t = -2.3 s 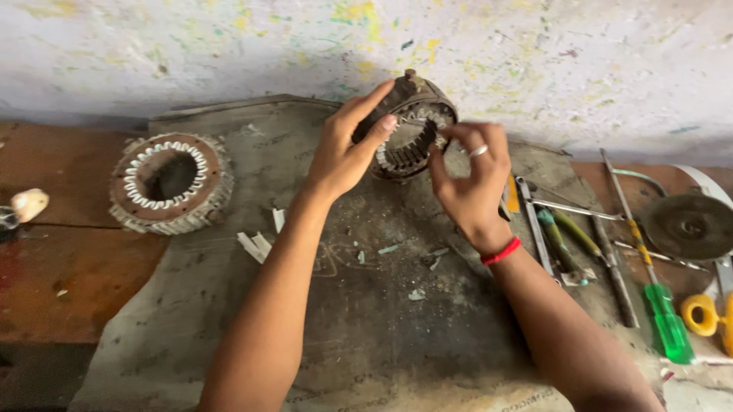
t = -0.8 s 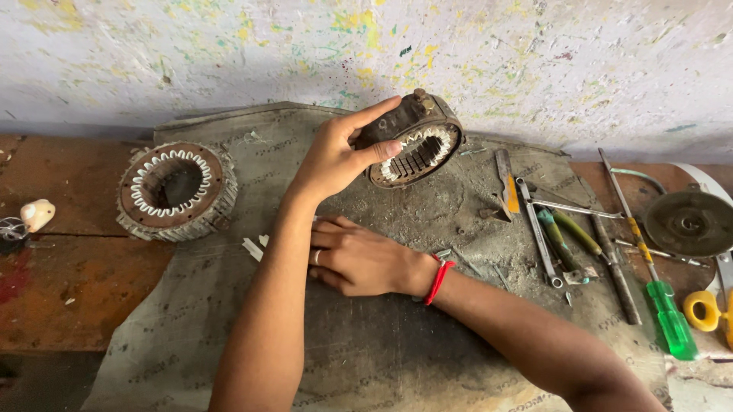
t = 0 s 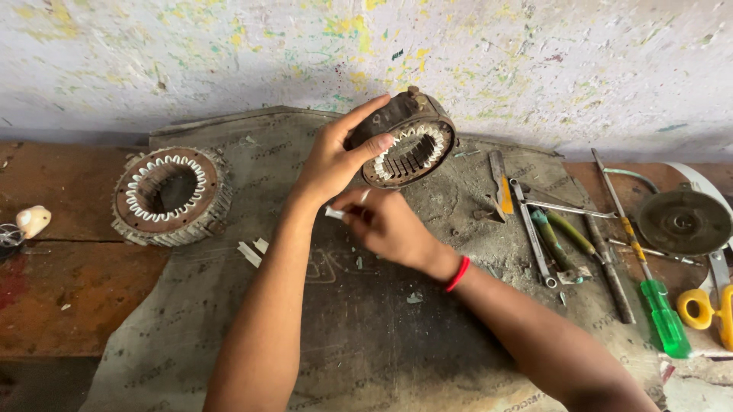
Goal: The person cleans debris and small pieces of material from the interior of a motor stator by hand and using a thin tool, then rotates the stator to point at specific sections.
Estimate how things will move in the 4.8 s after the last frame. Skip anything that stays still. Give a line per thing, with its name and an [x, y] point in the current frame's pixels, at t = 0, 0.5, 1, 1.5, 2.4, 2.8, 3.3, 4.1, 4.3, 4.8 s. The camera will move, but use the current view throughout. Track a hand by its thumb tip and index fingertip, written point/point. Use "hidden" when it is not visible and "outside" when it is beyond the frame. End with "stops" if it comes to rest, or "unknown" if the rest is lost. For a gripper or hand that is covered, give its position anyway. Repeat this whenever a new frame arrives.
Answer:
dark metal motor stator: [407, 142] [394, 132] [396, 132] [395, 131] [397, 132] stops
white insulation paper strip: [334, 213] [388, 181] [415, 167] [416, 164] [428, 162] [423, 159] hidden hidden hidden [423, 158]
left hand: [393, 144]/[388, 99] [373, 130]/[365, 95] [378, 127]/[370, 93] [379, 126]/[367, 93] [382, 129]/[372, 97] [383, 127]/[373, 94] [385, 127]/[373, 93] [389, 130]/[376, 93] stops
right hand: [349, 221]/[338, 209] [393, 195]/[395, 187] [418, 179]/[421, 166] [419, 170]/[419, 162] [421, 163]/[421, 155] [421, 159]/[426, 154] [420, 160]/[421, 153] [421, 161]/[419, 157] [419, 165]/[418, 156] [426, 163]/[425, 157]

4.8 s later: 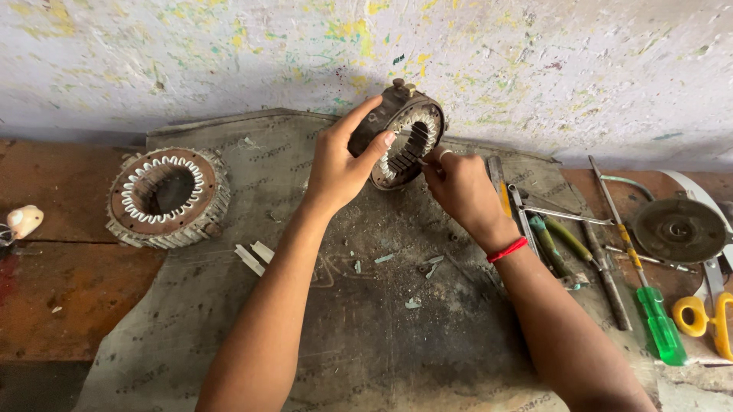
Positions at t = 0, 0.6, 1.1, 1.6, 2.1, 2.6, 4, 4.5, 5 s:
dark metal motor stator: [402, 136] [405, 138] [403, 138] [405, 141] [408, 141] [410, 141] [428, 142] [415, 142] [414, 143]
left hand: [393, 135]/[380, 97] [396, 135]/[385, 96] [394, 136]/[383, 97] [400, 141]/[390, 99] [401, 142]/[393, 102] [403, 144]/[393, 105] [401, 182]/[396, 127] [399, 177]/[364, 109] [399, 171]/[371, 110]
right hand: [426, 167]/[425, 161] [432, 181]/[430, 163] [435, 173]/[438, 170] [429, 171]/[452, 156] [424, 177]/[444, 117] [425, 173]/[451, 120] [452, 152]/[473, 118] [417, 176]/[458, 114] [410, 178]/[461, 119]

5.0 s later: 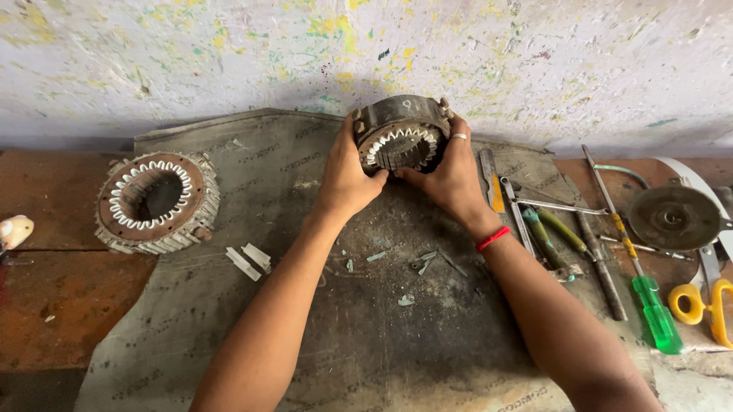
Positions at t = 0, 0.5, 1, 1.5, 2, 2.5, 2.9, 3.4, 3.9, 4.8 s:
white insulation paper strip: [257, 256] [257, 256] [257, 256] [267, 260] [395, 182] [388, 175] [380, 188] [385, 193] [389, 189] [386, 182]
left hand: [387, 166]/[356, 106] [340, 164]/[327, 127] [277, 228]/[278, 205] [261, 253]/[272, 248] [394, 186]/[403, 177] [387, 181]/[391, 164] [382, 193]/[392, 170] [390, 201]/[393, 182] [394, 195]/[384, 188] [387, 185]/[383, 181]
right hand: [399, 173]/[448, 111] [419, 151]/[443, 114] [418, 152]/[444, 115] [424, 152]/[447, 115] [454, 148]/[459, 113] [408, 184]/[401, 167] [400, 198]/[393, 186] [404, 198]/[397, 188] [399, 191]/[395, 180] [403, 198]/[390, 181]

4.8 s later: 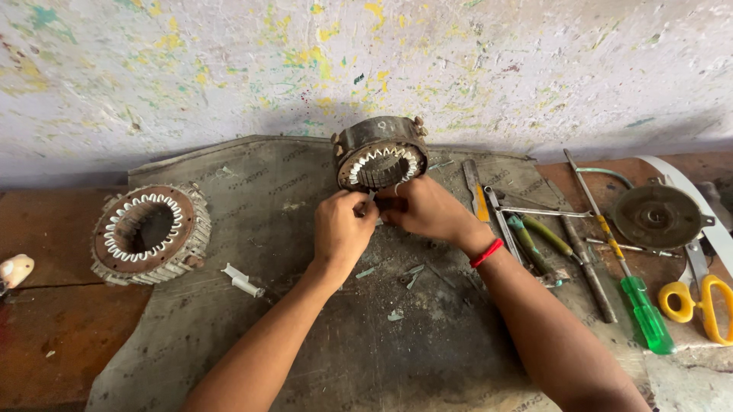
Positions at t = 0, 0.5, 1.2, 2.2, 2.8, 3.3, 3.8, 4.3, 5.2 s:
left hand: [372, 202]/[369, 198] [375, 210]/[371, 190] [382, 215]/[372, 193] [368, 210]/[373, 189] [369, 210]/[372, 190] [371, 209]/[371, 191] [370, 210]/[371, 191] [372, 208]/[371, 190] [375, 204]/[346, 212]
right hand: [389, 214]/[375, 198] [393, 243]/[377, 222] [390, 252]/[374, 215] [377, 256]/[382, 239] [377, 252]/[380, 223] [376, 253]/[373, 206] [371, 256]/[379, 190] [371, 274]/[388, 232] [459, 139]/[457, 142]

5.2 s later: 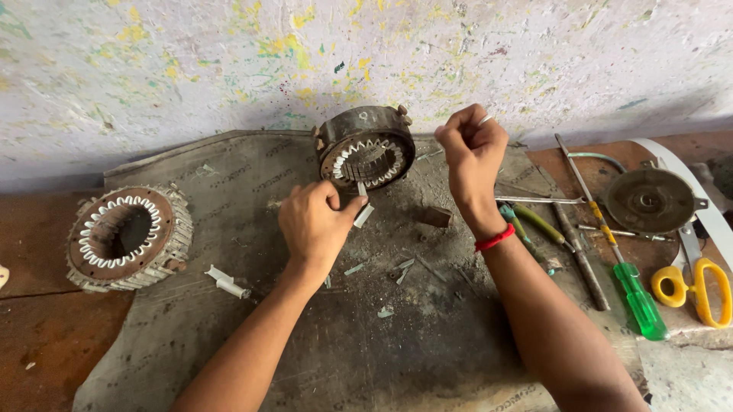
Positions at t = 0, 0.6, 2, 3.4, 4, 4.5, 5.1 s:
left hand: [362, 200]/[333, 208] [371, 200]/[316, 138] [367, 189]/[323, 142] [352, 193]/[333, 153] [347, 193]/[338, 151] [349, 195]/[334, 142] [345, 190]/[326, 143]
right hand: [445, 129]/[443, 133] [418, 133]/[406, 123] [416, 133]/[405, 121] [376, 184]/[408, 113] [362, 187]/[411, 115] [367, 187]/[411, 113] [386, 196]/[394, 192]

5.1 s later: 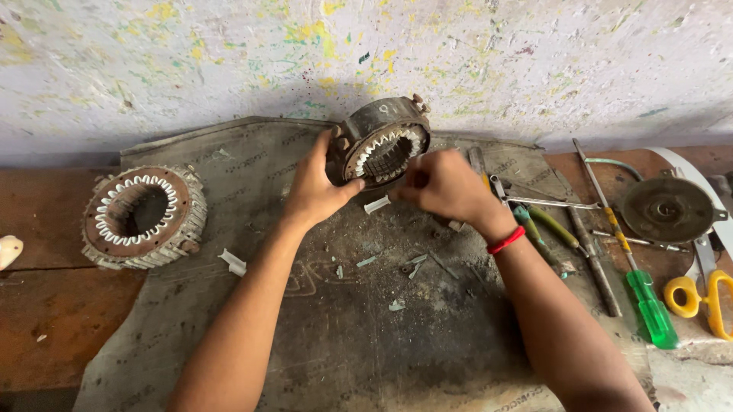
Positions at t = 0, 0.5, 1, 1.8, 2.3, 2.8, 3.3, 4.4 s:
white insulation paper strip: [377, 205] [378, 199] [377, 204] [373, 187] [369, 190] stops
left hand: [361, 183]/[345, 134] [361, 166]/[338, 122] [353, 164]/[333, 109] [349, 161]/[328, 116] [357, 192]/[362, 176] [367, 204]/[360, 195] [368, 197]/[363, 194] [372, 185]/[365, 186]
right hand: [403, 191]/[411, 187] [392, 206]/[391, 198] [385, 213]/[391, 205] [380, 197]/[379, 189] [381, 202]/[377, 190] [378, 200]/[372, 191] [383, 193]/[376, 182] [387, 207]/[376, 195]

